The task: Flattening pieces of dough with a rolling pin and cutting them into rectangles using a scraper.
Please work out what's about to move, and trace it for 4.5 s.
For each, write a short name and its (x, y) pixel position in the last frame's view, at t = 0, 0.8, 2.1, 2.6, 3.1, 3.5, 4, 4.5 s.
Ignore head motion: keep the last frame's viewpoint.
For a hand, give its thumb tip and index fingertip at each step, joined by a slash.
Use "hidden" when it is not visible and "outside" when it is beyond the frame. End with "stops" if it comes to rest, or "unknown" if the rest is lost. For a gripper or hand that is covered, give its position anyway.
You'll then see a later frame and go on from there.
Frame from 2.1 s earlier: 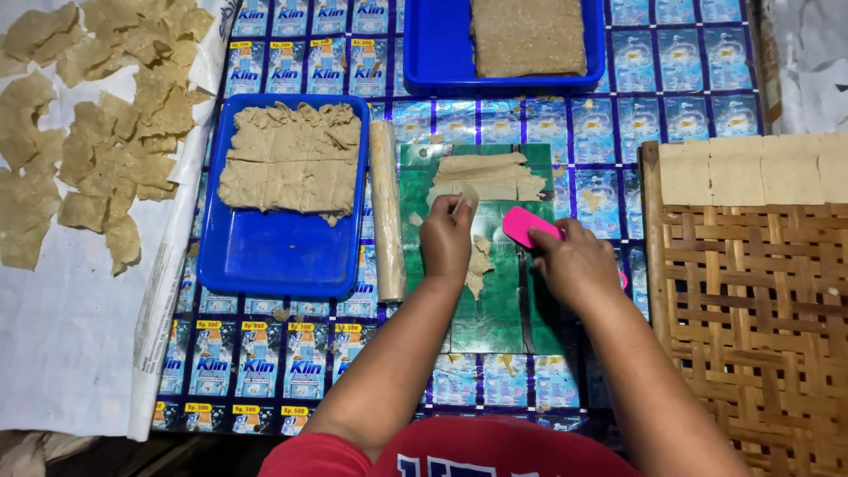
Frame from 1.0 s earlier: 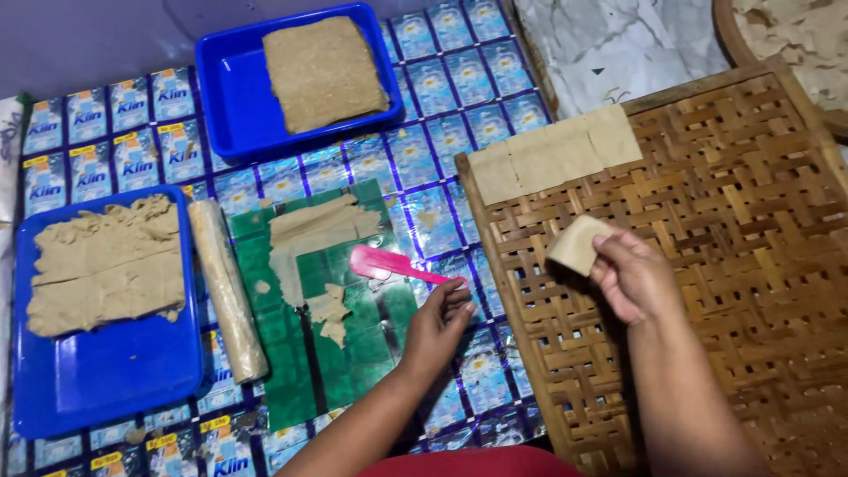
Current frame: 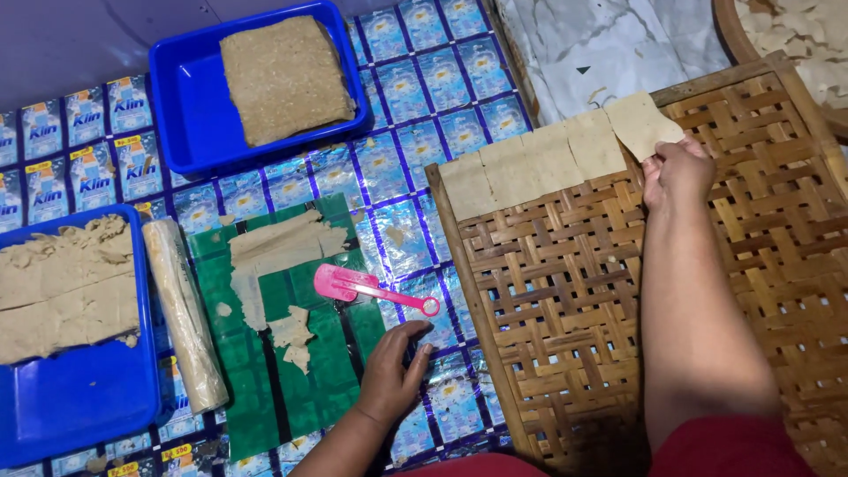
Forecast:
pink plastic scraper: (367, 288) (367, 288) (328, 310) (299, 276) (352, 273) (357, 266) (353, 247) (399, 252)
small dough scraps: (293, 335) (293, 335) (285, 300) hidden hidden hidden hidden hidden
left hand: (429, 349)/(425, 327) (427, 348)/(424, 326) (277, 387)/(250, 360) (275, 387)/(247, 359) (272, 388)/(249, 359) (272, 304)/(222, 281) (275, 287)/(259, 251) (243, 307)/(229, 286)
right hand: (662, 148)/(672, 133) (671, 153)/(677, 145) (345, 316)/(330, 309) (313, 289)/(306, 280) (362, 303)/(368, 294) (363, 287)/(363, 285) (368, 274)/(370, 246) (421, 284)/(427, 263)

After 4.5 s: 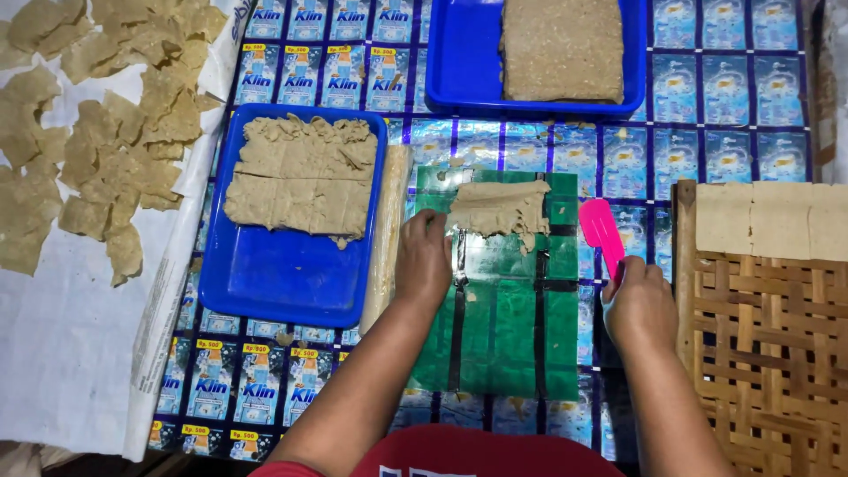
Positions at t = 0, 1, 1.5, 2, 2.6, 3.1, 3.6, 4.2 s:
plastic-wrapped rolling pin: (387, 236) (387, 236) (387, 236) (386, 232) (402, 263) (501, 229) (505, 232) (498, 229)
ragged-edged dough sheet: (500, 209) (499, 203) (499, 218) (493, 220) (471, 214) hidden hidden (494, 251)
left hand: (448, 242)/(444, 218) (465, 218)/(452, 180) (462, 228)/(486, 215) (400, 277)/(403, 235) (396, 319)/(375, 273) (464, 254)/(475, 213) (467, 207)/(457, 210) (445, 184)/(441, 183)
right hand: (613, 288)/(628, 269) (520, 235)/(522, 219) (527, 241)/(510, 220) (542, 242)/(538, 222) (471, 221)/(466, 191) (550, 205)/(570, 215) (550, 206)/(560, 217) (554, 192)/(561, 187)

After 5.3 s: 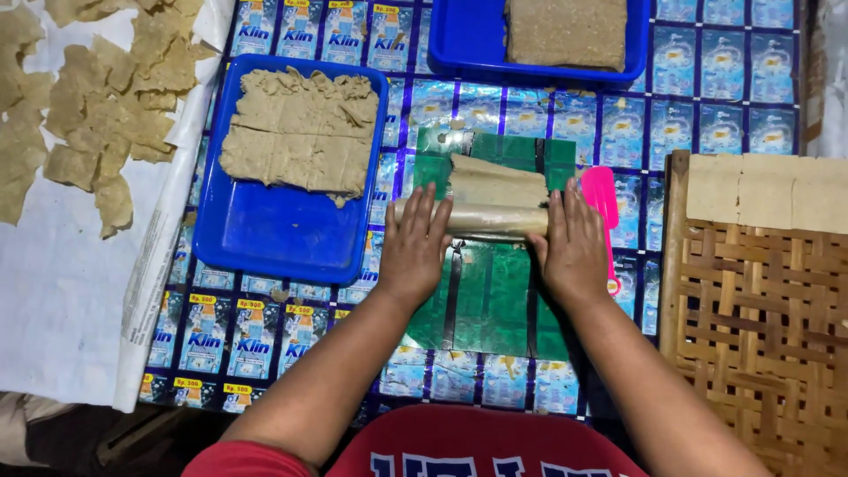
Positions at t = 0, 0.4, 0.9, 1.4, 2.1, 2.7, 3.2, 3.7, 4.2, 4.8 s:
plastic-wrapped rolling pin: (490, 219) (492, 224) (489, 208) (490, 235) (489, 198) (489, 234) (491, 216) (493, 178) (494, 168) (487, 184)
left hand: (450, 234)/(450, 199) (458, 234)/(450, 194) (464, 188)/(453, 160) (452, 244)/(454, 207) (452, 161)/(444, 122) (454, 250)/(444, 207) (460, 230)/(460, 189) (467, 186)/(462, 150) (447, 124)/(458, 83) (453, 173)/(448, 141)
right hand: (527, 233)/(554, 190) (522, 234)/(558, 190) (520, 193)/(542, 153) (525, 253)/(537, 206) (517, 163)/(540, 120) (511, 257)/(550, 212) (513, 238)/(519, 199) (517, 200)/(519, 165) (523, 123)/(534, 86) (517, 175)/(542, 134)

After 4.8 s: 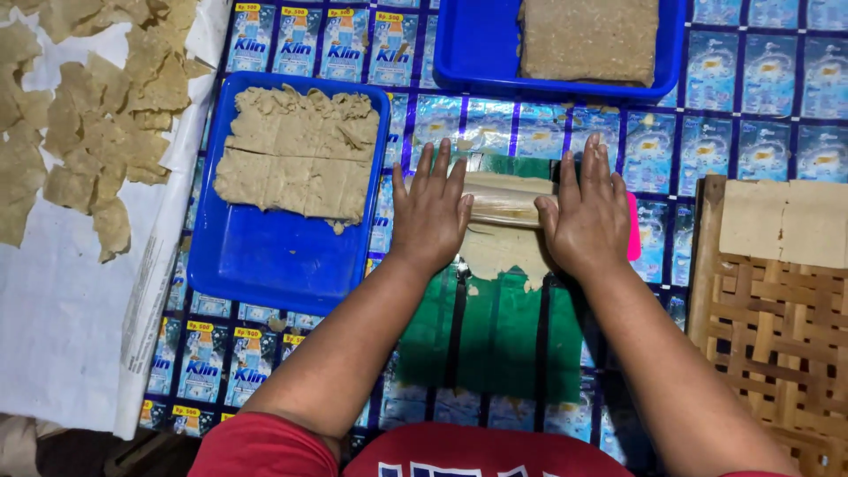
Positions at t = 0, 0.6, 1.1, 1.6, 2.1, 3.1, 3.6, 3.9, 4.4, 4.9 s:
plastic-wrapped rolling pin: (506, 207) (507, 228) (508, 221) (505, 251) (513, 210) (502, 237) (511, 212) (507, 241) (510, 260) (516, 207)
left hand: (469, 197)/(464, 161) (468, 209)/(464, 180) (470, 193)/(465, 157) (466, 259)/(458, 217) (469, 171)/(453, 127) (469, 245)/(452, 201) (469, 181)/(458, 141) (466, 247)/(461, 209) (471, 288)/(460, 246) (487, 168)/(468, 136)
right hand: (539, 198)/(567, 153) (542, 211)/(562, 175) (547, 186)/(572, 145) (537, 256)/(574, 213) (551, 160)/(579, 117) (535, 240)/(571, 198) (546, 169)/(569, 123) (541, 241)/(569, 195) (537, 292)/(571, 246) (548, 167)/(572, 129)

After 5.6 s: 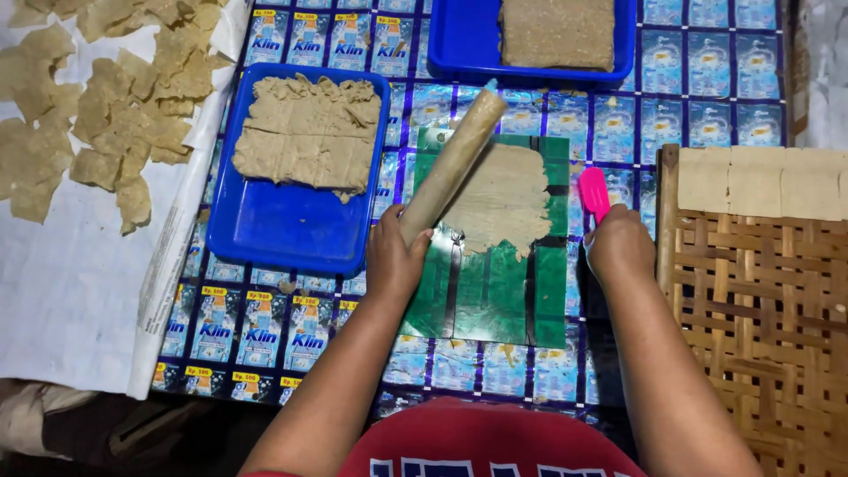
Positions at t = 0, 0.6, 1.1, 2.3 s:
pink plastic scraper: (600, 211) (539, 283) (538, 266) (524, 213)
plastic-wrapped rolling pin: (448, 172) (424, 192) (426, 185) (410, 183)
left hand: (430, 238)/(402, 208) (421, 250)/(420, 221) (423, 247)/(425, 223) (423, 247)/(428, 225)
right hand: (597, 233)/(615, 224) (536, 289)/(547, 296) (534, 275)/(544, 277) (527, 221)/(539, 220)

